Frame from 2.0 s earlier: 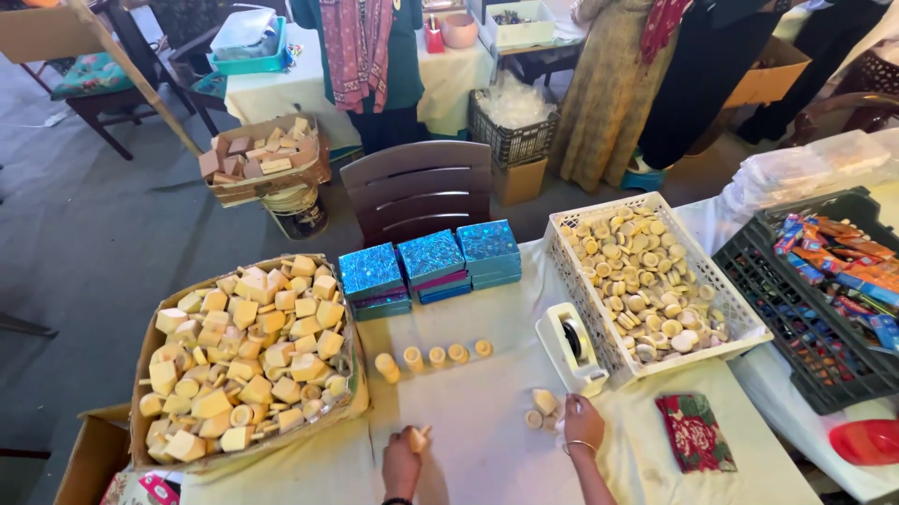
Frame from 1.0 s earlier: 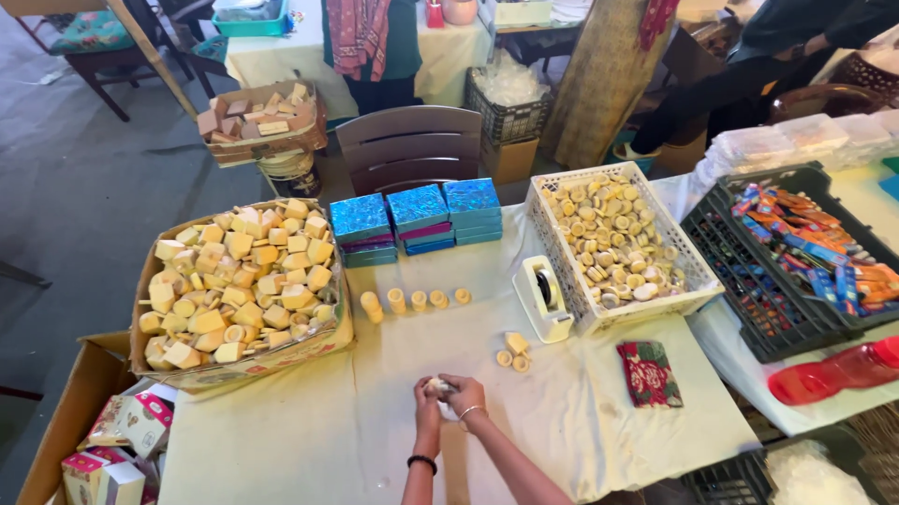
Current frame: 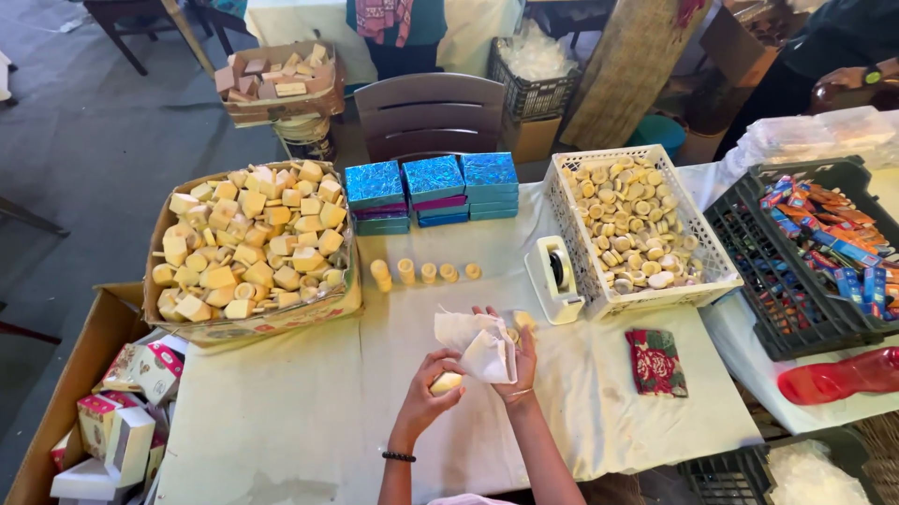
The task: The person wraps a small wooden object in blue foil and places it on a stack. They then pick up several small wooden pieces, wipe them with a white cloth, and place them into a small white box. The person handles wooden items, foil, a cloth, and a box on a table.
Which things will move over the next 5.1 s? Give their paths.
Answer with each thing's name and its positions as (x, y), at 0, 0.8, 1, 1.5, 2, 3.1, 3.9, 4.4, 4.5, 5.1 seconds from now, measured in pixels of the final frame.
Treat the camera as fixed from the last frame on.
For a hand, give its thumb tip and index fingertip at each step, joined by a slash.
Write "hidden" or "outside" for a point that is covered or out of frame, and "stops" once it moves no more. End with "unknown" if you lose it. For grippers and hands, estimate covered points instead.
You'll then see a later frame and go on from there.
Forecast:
faceted wooden spinning top: (445, 382) (446, 421) (437, 378) (435, 350) (402, 328) (398, 353) (454, 353) (486, 353) (493, 353) hidden
white wiping cloth: (478, 345) (484, 350) (485, 347) (480, 344) (445, 308) (418, 348) (443, 344) (495, 343) (493, 340) (483, 343)
left hand: (463, 388)/(462, 374) (459, 435)/(471, 409) (449, 383)/(459, 362) (444, 346)/(463, 329) (413, 325)/(422, 313) (412, 353)/(416, 341) (452, 354)/(463, 345) (503, 361)/(493, 346) (503, 358)/(487, 349) (482, 342)/(488, 343)
right hand: (528, 324)/(487, 307) (523, 325)/(500, 300) (532, 324)/(493, 298) (523, 328)/(486, 329) (480, 315)/(482, 290) (430, 357)/(428, 351) (447, 338)/(444, 335) (509, 330)/(498, 324) (509, 327)/(499, 322) (492, 312)/(491, 324)

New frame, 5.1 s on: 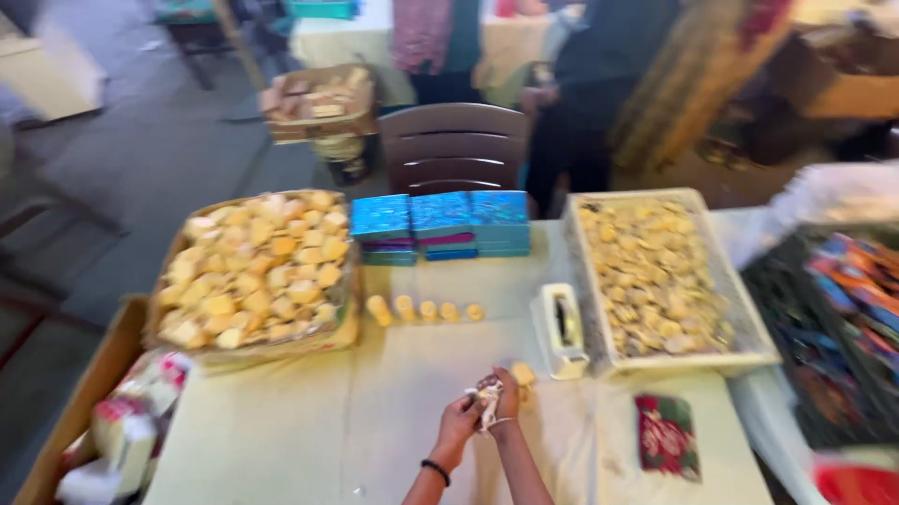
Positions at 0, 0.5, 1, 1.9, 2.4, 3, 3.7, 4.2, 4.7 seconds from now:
faceted wooden spinning top: hidden hidden hidden (476, 433) (468, 413) (460, 388) (487, 419) (487, 455) (440, 415)
white wiping cloth: (486, 404) (502, 422) (463, 438) (491, 421) (475, 423) (509, 401) (530, 417) (494, 429) (483, 417)
left hand: (484, 404)/(490, 405) (488, 426)/(491, 425) (468, 439)/(467, 434) (469, 438)/(472, 456) (478, 430)/(478, 436) (466, 407)/(468, 425) (478, 433)/(482, 447) (488, 463)/(487, 477) (442, 435)/(453, 449)
right hand: (498, 371)/(496, 384) (517, 389)/(509, 396) (454, 407)/(460, 404) (500, 401)/(483, 401) (468, 402)/(467, 400) (519, 380)/(498, 376) (547, 393)/(528, 397) (492, 415)/(488, 423) (534, 410)/(472, 391)

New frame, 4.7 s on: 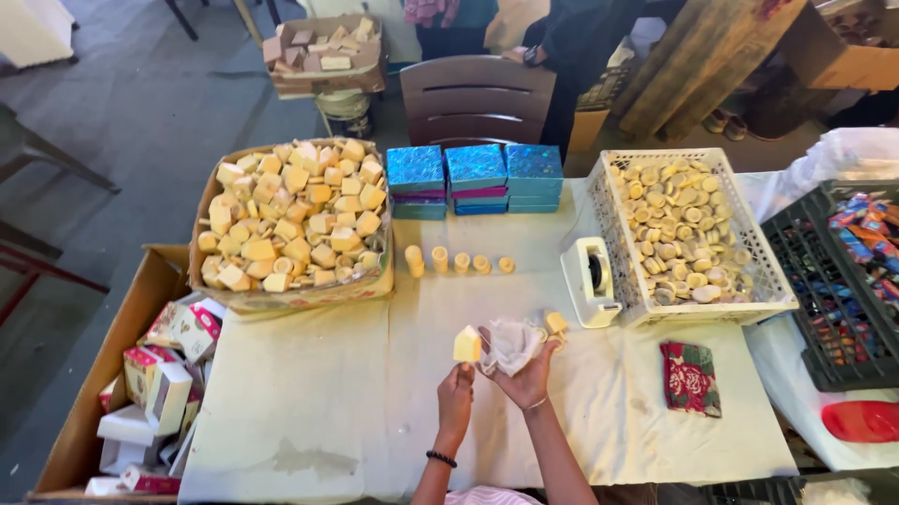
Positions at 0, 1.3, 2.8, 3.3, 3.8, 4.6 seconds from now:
faceted wooden spinning top: (468, 345) (523, 391) (525, 343) stops
white wiping cloth: (510, 345) (529, 406) hidden hidden hidden (433, 412)
white and pink printed box lid: hidden hidden hidden hidden (194, 338) (163, 341)
left hand: (467, 366)/(477, 380) (503, 387)/(501, 394) outside (271, 465)/(252, 454) (196, 403)/(195, 394) (208, 367)/(188, 347)
right hand: (559, 339)/(500, 322) (539, 374)/(536, 388) unknown

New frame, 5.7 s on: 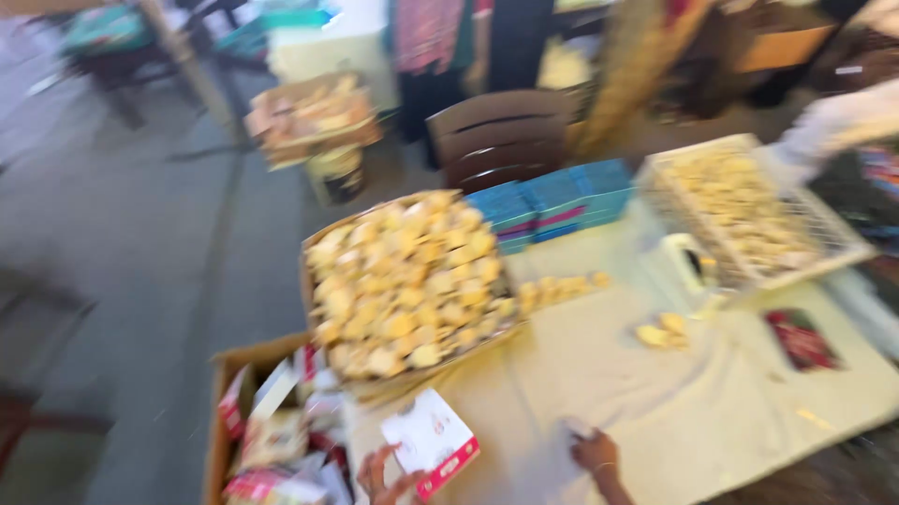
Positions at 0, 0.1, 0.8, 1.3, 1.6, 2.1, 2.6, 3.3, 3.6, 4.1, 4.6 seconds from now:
white wiping cloth: (577, 428) (573, 434) (585, 426) (663, 401) (668, 406) (685, 405) hidden hidden hidden (649, 367) (645, 360)
white and pink printed box lid: (430, 442) (471, 442) (592, 337) (578, 339) (628, 330) (636, 346) (654, 352) (637, 357) (647, 348) stops
left hand: (432, 477)/(425, 466) (471, 472)/(463, 454) (595, 372)/(607, 317) (576, 362)/(588, 309) (645, 354)/(609, 303) (657, 365)/(616, 321) (651, 391)/(618, 338) (658, 391)/(608, 337) (632, 383)/(593, 338) (653, 393)/(605, 341) (628, 383)/(602, 341)
right hand: (572, 447)/(579, 436) (569, 444)/(571, 438) (596, 421)/(593, 420) (654, 394)/(646, 397) (656, 400)/(650, 405) (675, 399)/(665, 403) (644, 372)/(659, 332) (633, 350)/(634, 322) (626, 378)/(612, 347) (661, 376)/(643, 362) (633, 383)/(619, 356)

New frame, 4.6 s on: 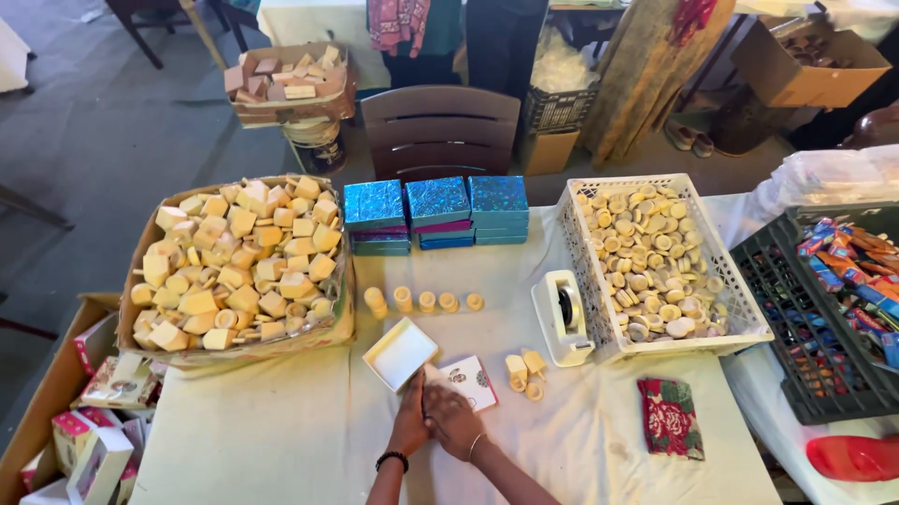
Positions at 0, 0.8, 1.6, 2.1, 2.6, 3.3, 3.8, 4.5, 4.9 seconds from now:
white wiping cloth: (458, 395) (457, 382) (476, 362) (488, 350) (433, 370) (515, 390) (498, 358) (437, 374) (445, 362)
white and pink printed box lid: (465, 386) (457, 386) (468, 393) (457, 386) (472, 373) (474, 377) (442, 346) (436, 338) (434, 345)
left hand: (435, 414)/(419, 365) (447, 424)/(421, 373) (436, 427)/(431, 378) (454, 426)/(423, 365) (448, 435)/(420, 372) (461, 416)/(439, 370) (432, 398)/(407, 381) (432, 375)/(412, 313) (436, 390)/(414, 328)
right hand: (433, 415)/(432, 384) (444, 418)/(458, 387) (474, 418)/(457, 399) (453, 387)/(474, 357) (434, 412)/(430, 386) (522, 409)/(508, 390) (500, 362)/(510, 342) (437, 366)/(431, 366) (433, 352)/(422, 343)

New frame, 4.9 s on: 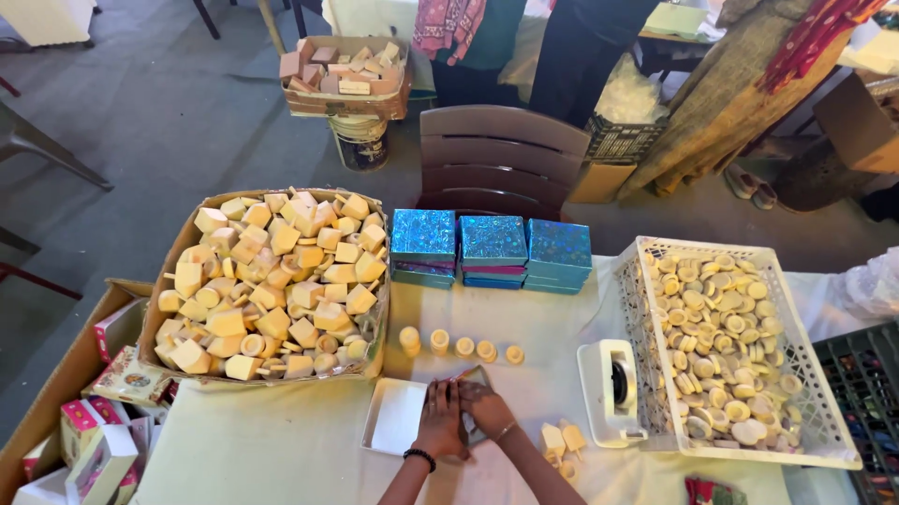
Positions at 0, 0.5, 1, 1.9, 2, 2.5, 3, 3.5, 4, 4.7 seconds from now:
white wiping cloth: (480, 422) (492, 406) hidden hidden hidden hidden hidden hidden (493, 486) hidden
white and pink printed box lid: (471, 403) (482, 417) (486, 448) (486, 461) (486, 453) (475, 439) (483, 452) (479, 442) (489, 462) (489, 462)
left hand: (468, 459)/(451, 381) (470, 463)/(453, 392) (468, 488)/(462, 420) (466, 504)/(460, 430) (467, 481)/(464, 423) (458, 440)/(455, 402) (452, 459)/(448, 420) (473, 496)/(458, 415) outside/(461, 422) (485, 502)/(464, 422)
right hand: (467, 408)/(456, 395) (479, 430)/(481, 407) (476, 482)/(465, 469) (492, 472)/(485, 458) (491, 461)/(485, 450) (485, 438)/(486, 430) (455, 459)/(453, 454) (486, 476)/(481, 476) (499, 485)/(487, 481) (482, 434)/(476, 430)

